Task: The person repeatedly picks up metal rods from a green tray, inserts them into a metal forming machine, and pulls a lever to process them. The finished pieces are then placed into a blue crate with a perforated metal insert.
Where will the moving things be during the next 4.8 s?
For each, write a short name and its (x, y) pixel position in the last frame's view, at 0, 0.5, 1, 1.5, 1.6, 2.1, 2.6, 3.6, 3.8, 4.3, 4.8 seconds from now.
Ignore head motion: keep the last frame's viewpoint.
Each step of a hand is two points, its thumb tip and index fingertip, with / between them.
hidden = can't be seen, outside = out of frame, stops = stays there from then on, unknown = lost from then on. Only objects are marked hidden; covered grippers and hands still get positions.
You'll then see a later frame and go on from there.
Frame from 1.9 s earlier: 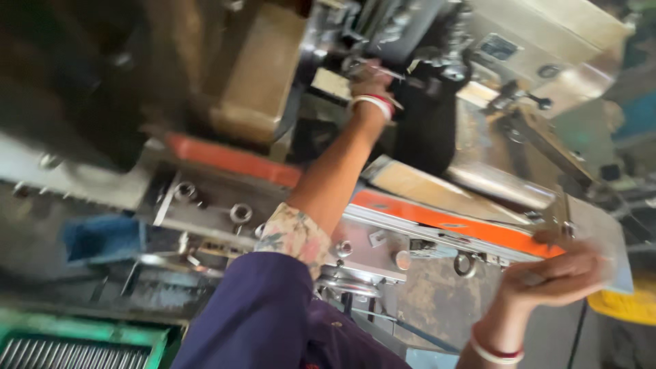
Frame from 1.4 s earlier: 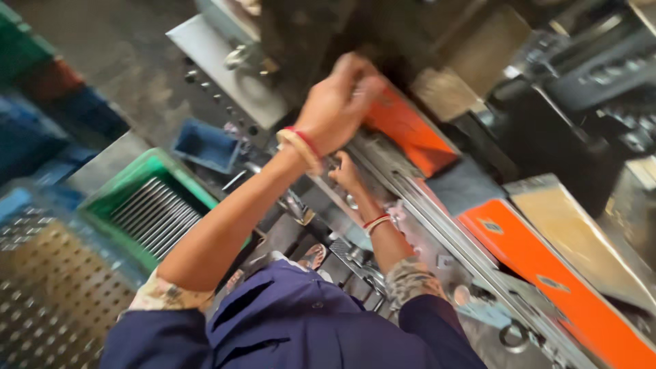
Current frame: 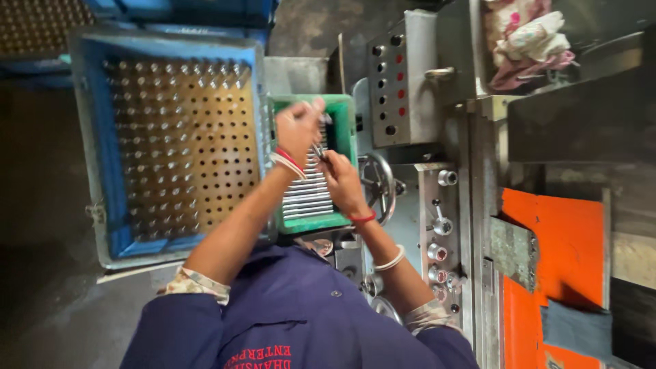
steel rod: (321, 155) (305, 188) (306, 192) hidden hidden hidden hidden hidden hidden hidden hidden
steel rod: hidden hidden (194, 69) (312, 174) (317, 183) (327, 207) (336, 217) (274, 189) (265, 185) (277, 180) (252, 173)
small metal rod clamp: (323, 117) (311, 128) (300, 140) (288, 151) (298, 143) (336, 167) (321, 192) (298, 147) (272, 150) (285, 151) (254, 143)
thin metal key tool: hidden hidden (344, 177) hidden hidden hidden hidden (385, 262) (380, 277) (371, 304) (352, 307)
left hand: (314, 100)/(313, 121) (207, 90)/(197, 90) (204, 64)/(185, 69) (289, 138)/(287, 158) (297, 139)/(295, 155) (332, 160)/(332, 164) (348, 195)/(338, 206) (303, 132)/(304, 140) (275, 137)/(279, 139) (285, 143)/(290, 143) (258, 130)/(264, 131)
right hand: (322, 166)/(321, 161) (323, 189)/(319, 183) (342, 180)/(339, 176) (331, 192)/(328, 198) (339, 203)/(338, 206) (323, 231)/(334, 225) (347, 242)/(350, 234) (387, 265)/(374, 284) (394, 278)/(381, 295) (368, 300)/(356, 319) (348, 297)/(349, 305)

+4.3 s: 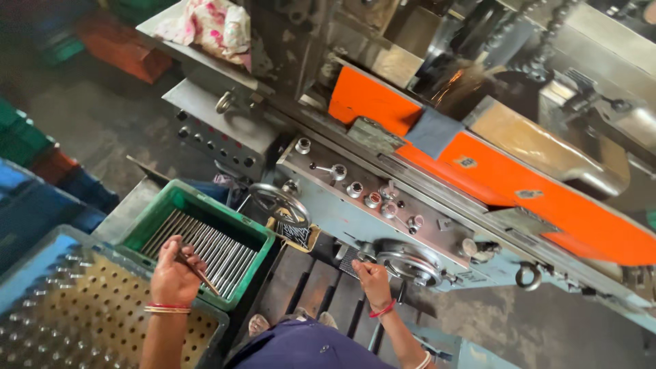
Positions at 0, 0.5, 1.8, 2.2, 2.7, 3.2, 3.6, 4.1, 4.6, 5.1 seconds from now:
long dark machine lever: hidden hidden (625, 155) (620, 159) (620, 157) (622, 162) (623, 167) stops
steel rod: hidden hidden hidden hidden hidden (476, 80) (476, 80) (477, 80) (477, 80) (471, 92)
steel rod: (198, 273) (177, 291) (451, 111) (452, 114) (454, 117) (455, 120) (465, 113) (463, 116) (462, 114) (474, 112)
small metal rod clamp: (178, 250) (153, 272) hidden hidden hidden hidden hidden hidden hidden hidden
thin metal key tool: (360, 261) (351, 279) hidden hidden hidden hidden hidden hidden hidden hidden
left hand: (171, 245)/(175, 241) (144, 261)/(149, 257) (477, 69)/(473, 72) (471, 109)/(470, 111) (471, 121)/(470, 123) (474, 78)/(473, 83) (474, 64)/(475, 73) (476, 66)/(473, 78) (463, 61)/(475, 73) (462, 69)/(465, 72)
right hand: (354, 262)/(364, 282) (339, 276)/(349, 280) outside outside outside outside outside outside outside outside

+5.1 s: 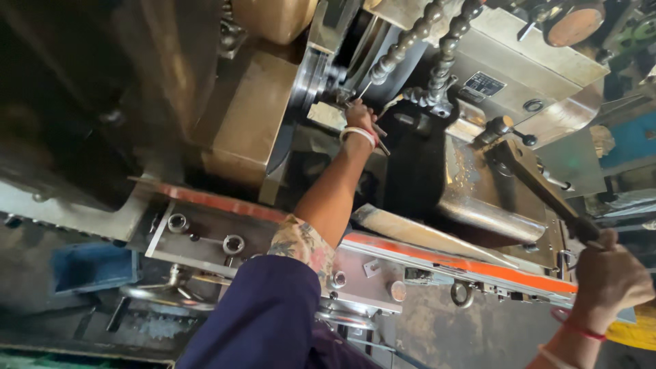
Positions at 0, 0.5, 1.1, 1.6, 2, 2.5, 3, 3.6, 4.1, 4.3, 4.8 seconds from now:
long dark machine lever: (544, 189) (553, 189) (540, 196) (547, 189) (547, 187) (549, 190) (547, 190) (539, 194) (535, 200) stops
small ball-tipped control lever: (208, 240) (208, 240) (208, 240) (208, 240) (208, 240) (208, 240) (208, 240) (208, 240) (206, 246) (205, 248) (203, 254)
steel rod: (373, 125) (367, 120) (360, 114) (362, 133) (363, 133) (361, 121) (365, 115) (365, 116) (371, 117) (374, 117) (215, 234)
steel rod: (381, 145) (377, 128) (372, 108) (365, 131) (369, 130) (368, 116) (373, 111) stops
small metal rod clamp: hidden (341, 101) (346, 94) (340, 108) (352, 106) (343, 100) (343, 99) (341, 98) (334, 103) (331, 105) (316, 115)
small metal rod clamp: (350, 106) (340, 110) (329, 115) (322, 120) (328, 116) (326, 115) (325, 116) (327, 116) hidden hidden hidden
thin metal key tool: hidden (586, 252) (579, 251) (573, 251) (571, 254) (570, 255) (576, 254) hidden hidden hidden hidden
left hand: (360, 92)/(363, 96) (352, 93)/(351, 93) (346, 89)/(348, 86) (346, 98)/(354, 96) (359, 97)/(358, 92) (349, 89)/(347, 85) (343, 83)/(349, 82) (347, 80)/(355, 79) (360, 95)/(365, 87) (400, 118)/(393, 112) (39, 273)/(51, 270)
right hand: (614, 239)/(605, 264) (627, 225)/(611, 240) (604, 239)/(611, 266) (608, 219)/(610, 234) (605, 218)/(611, 234) (606, 219)/(612, 240) (613, 216)/(611, 239) (592, 237)/(588, 258) (551, 280)/(568, 264) (321, 296)/(314, 276) (189, 277)/(187, 245)

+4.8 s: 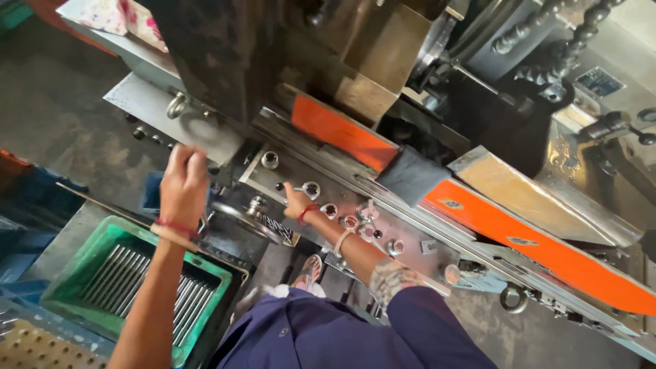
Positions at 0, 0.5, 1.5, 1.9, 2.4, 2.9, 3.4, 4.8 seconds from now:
steel rod: (328, 157) (177, 227) (125, 293) (128, 308) (165, 296) (166, 298) hidden hidden
steel rod: hidden hidden hidden hidden hidden outside (129, 294) (154, 308)
small metal rod clamp: hidden (153, 229) (116, 281) (23, 333) (49, 319) (73, 306) (96, 295) (127, 304)
thin metal key tool: hidden (189, 236) (157, 273) (145, 287) (173, 279) (176, 262) (144, 289) hidden
left hand: (201, 153)/(206, 155) (170, 206)/(174, 222) (122, 259)/(136, 274) (10, 335)/(14, 330) (25, 330)/(29, 339) outside (77, 285)/(102, 293) (144, 283)/(160, 291)
right hand: (274, 206)/(276, 180) (192, 216)/(191, 234) (130, 292)/(143, 285) (158, 295)/(156, 291) (181, 283)/(176, 280) (181, 275)/(179, 267) (148, 301)/(162, 294) (175, 316)/(164, 312)

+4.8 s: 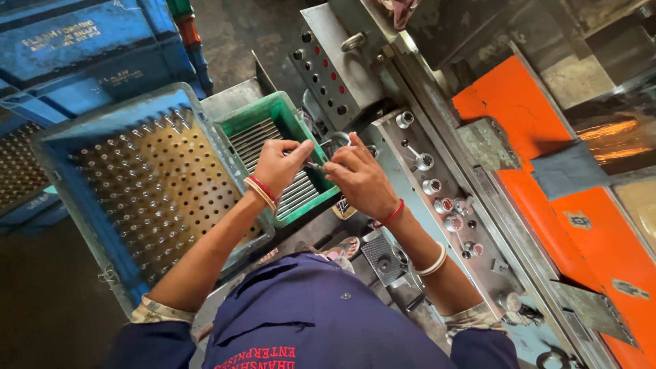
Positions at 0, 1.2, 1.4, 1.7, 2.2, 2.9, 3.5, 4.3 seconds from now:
steel rod: (311, 164) (273, 176) (346, 127) (557, 87) (568, 165) hidden hidden (590, 176)
small metal rod clamp: (288, 153) (269, 150) (353, 126) (583, 60) hidden hidden hidden hidden
left hand: (311, 143)/(311, 159) (273, 132)/(275, 135) (359, 89)/(361, 91) (613, 43)/(610, 48) (628, 136)/(624, 137) (594, 179)/(588, 179) (592, 175)/(588, 177) (636, 130)/(628, 137)
right hand: (328, 176)/(326, 167) (418, 283)/(421, 299) (471, 315)/(475, 321) outside outside outside outside outside

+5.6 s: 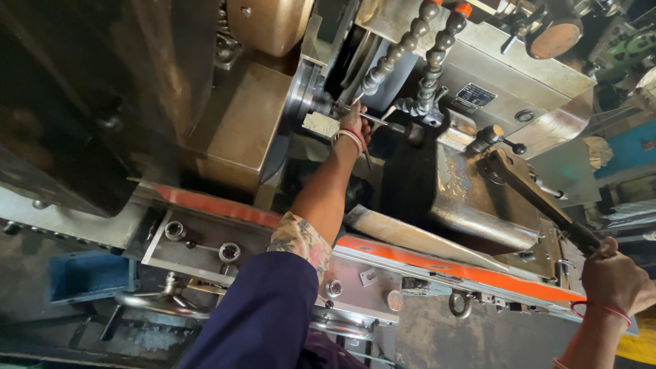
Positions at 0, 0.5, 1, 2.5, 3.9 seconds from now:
small ball-tipped control lever: (205, 247) (205, 247) (205, 247) (205, 247) (225, 248)
steel rod: (374, 119) (370, 119) (370, 146) (361, 125) (141, 171)
steel rod: (367, 156) (363, 157) (371, 160) (366, 119) (312, 147)
small metal rod clamp: (341, 109) (338, 105) hidden (327, 121) (138, 169)
small metal rod clamp: hidden hidden hidden (338, 105) (266, 127)
left hand: (355, 92)/(366, 106) (346, 95)/(350, 108) (343, 115)/(346, 112) (345, 101)/(346, 100) (164, 182)/(140, 167)
right hand: (613, 248)/(607, 270) (612, 250)/(604, 272) (621, 236)/(610, 257) (625, 233)/(614, 255) (189, 272)/(185, 244)

